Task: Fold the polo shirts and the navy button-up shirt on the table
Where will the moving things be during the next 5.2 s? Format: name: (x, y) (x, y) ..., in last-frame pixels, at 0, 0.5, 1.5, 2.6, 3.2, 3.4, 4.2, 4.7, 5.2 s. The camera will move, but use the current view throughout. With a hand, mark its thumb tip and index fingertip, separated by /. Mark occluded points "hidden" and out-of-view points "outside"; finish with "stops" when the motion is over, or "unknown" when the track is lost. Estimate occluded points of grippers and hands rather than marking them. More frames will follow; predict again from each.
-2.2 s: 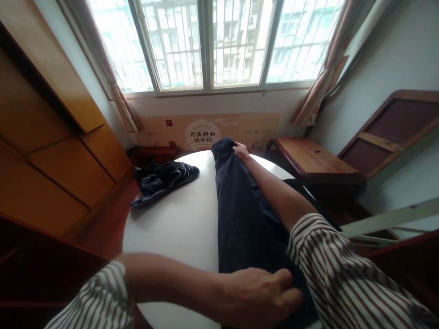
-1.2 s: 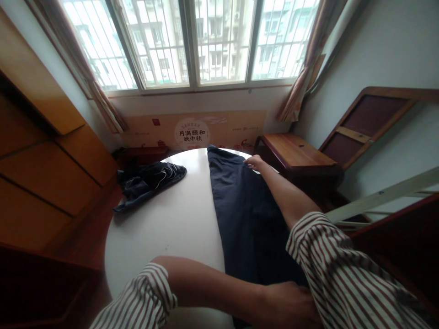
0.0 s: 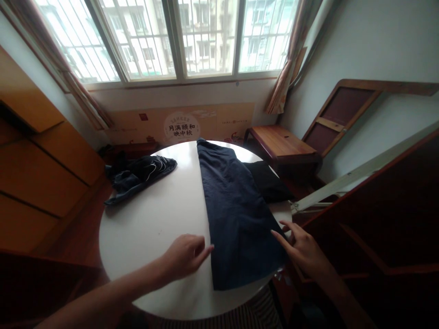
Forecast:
navy shirt: (235, 205) (234, 205) (220, 206) (203, 196) stops
left hand: (212, 256)/(203, 260) (208, 246)/(212, 247) (203, 148)/(197, 150) (190, 249)/(199, 229) (191, 180)/(195, 176) (196, 172)/(196, 165) (197, 163)/(198, 156) (199, 163)/(199, 157) (195, 162)/(198, 158)
right hand: (275, 231)/(276, 222) (270, 234)/(262, 230) (252, 230)/(243, 214) (238, 213)/(236, 204) (181, 214)/(180, 197) (178, 238)/(172, 220) (192, 177)/(192, 172) (209, 236)/(194, 222) (192, 179)/(188, 174)

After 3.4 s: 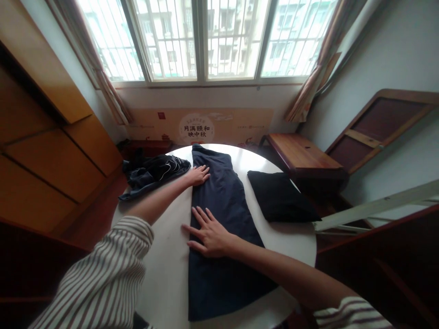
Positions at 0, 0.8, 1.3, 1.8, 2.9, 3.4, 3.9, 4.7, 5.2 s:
navy shirt: (221, 208) (221, 208) (221, 208) (221, 208) (221, 208) (221, 208) (221, 208) (221, 216) (222, 241)
left hand: (210, 176)/(210, 169) (211, 166)/(212, 160) (213, 166)/(213, 160) (209, 165)/(212, 161) (223, 166)/(222, 161) (234, 167)/(228, 160) (220, 158)/(222, 156) (196, 280)/(212, 285) (172, 228)/(178, 229)
right hand: (188, 246)/(183, 224) (206, 182)/(206, 176) (220, 249)/(205, 230) (206, 184)/(203, 177) (201, 283)/(186, 260) (207, 271)/(197, 234) (233, 302)/(214, 281) (271, 265)/(256, 264) (279, 244)/(269, 245)

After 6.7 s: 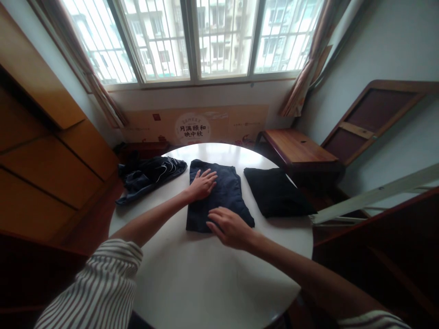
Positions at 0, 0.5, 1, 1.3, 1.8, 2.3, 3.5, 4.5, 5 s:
navy shirt: (219, 196) (219, 196) (216, 203) (217, 233) (214, 200) (212, 197) (209, 196) (209, 196) (190, 222)
left hand: (215, 183)/(219, 175) (190, 238)/(200, 220) (190, 239)/(205, 229) (184, 287)/(203, 274) (191, 182)/(191, 179) (194, 188)/(186, 177) (196, 179)/(197, 180) (193, 218)/(202, 203) (190, 181)/(197, 179)
right hand: (208, 226)/(206, 219) (244, 234)/(232, 220) (254, 233)/(238, 232) (267, 273)/(252, 270) (234, 180)/(238, 173) (233, 183)/(230, 183) (206, 197)/(208, 184) (213, 215)/(214, 197) (203, 212)/(202, 211)

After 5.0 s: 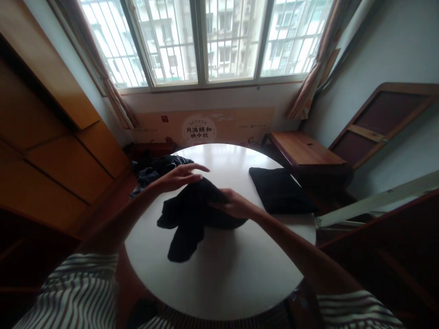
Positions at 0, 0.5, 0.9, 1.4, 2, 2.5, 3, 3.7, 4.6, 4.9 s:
navy shirt: (199, 212) (225, 216) (225, 216) (223, 215) (222, 212) (225, 195) (222, 217) (222, 214) (230, 203) (225, 201)
left hand: (199, 175)/(205, 175) (199, 182)/(214, 191) (209, 193)/(216, 188) (214, 196)/(212, 189) (214, 184)/(211, 180) (219, 220)/(230, 219) (219, 196)/(222, 190) (198, 222)/(212, 208) (222, 194)/(219, 190) (218, 181)/(213, 183)
right hand: (211, 204)/(210, 203) (232, 203)/(231, 205) (235, 201)/(230, 185) (219, 203)/(217, 187) (215, 251)/(211, 224) (251, 195)/(242, 195) (226, 216)/(222, 202) (246, 232)/(231, 225) (240, 171)/(241, 172) (219, 209)/(220, 193)

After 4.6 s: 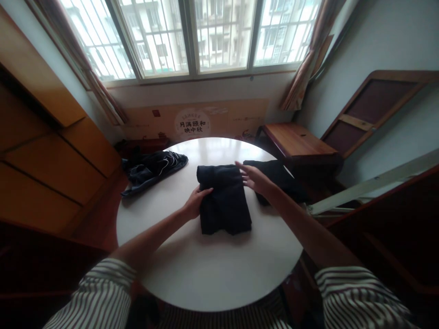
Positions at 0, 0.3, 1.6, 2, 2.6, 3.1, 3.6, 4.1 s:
navy shirt: (224, 198) (219, 197) (282, 174) (281, 174) (279, 174) (272, 174) stops
left hand: (216, 189)/(214, 186) (212, 177)/(208, 178) (258, 158)/(247, 156) (256, 157)/(244, 155) (252, 158)/(244, 151) (278, 204)/(283, 191) (237, 197)/(245, 194) (165, 162)/(167, 163)
right hand: (233, 166)/(235, 166) (214, 204)/(215, 188) (290, 176)/(288, 171) (290, 176)/(292, 170) (281, 166)/(277, 159) (253, 163)/(250, 158) (239, 164)/(234, 162) (226, 194)/(224, 195)

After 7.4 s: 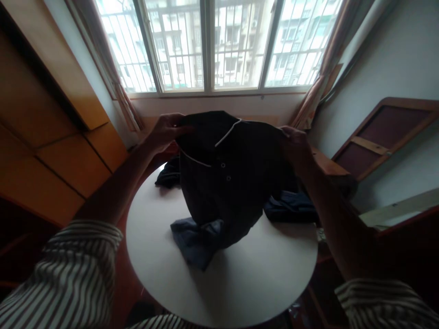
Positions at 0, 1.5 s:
dark polo shirt with white piping: (223, 183) (227, 223)
left hand: (190, 128)/(191, 124) (188, 165)/(186, 169)
right hand: (274, 132)/(276, 131) (254, 232)/(248, 227)

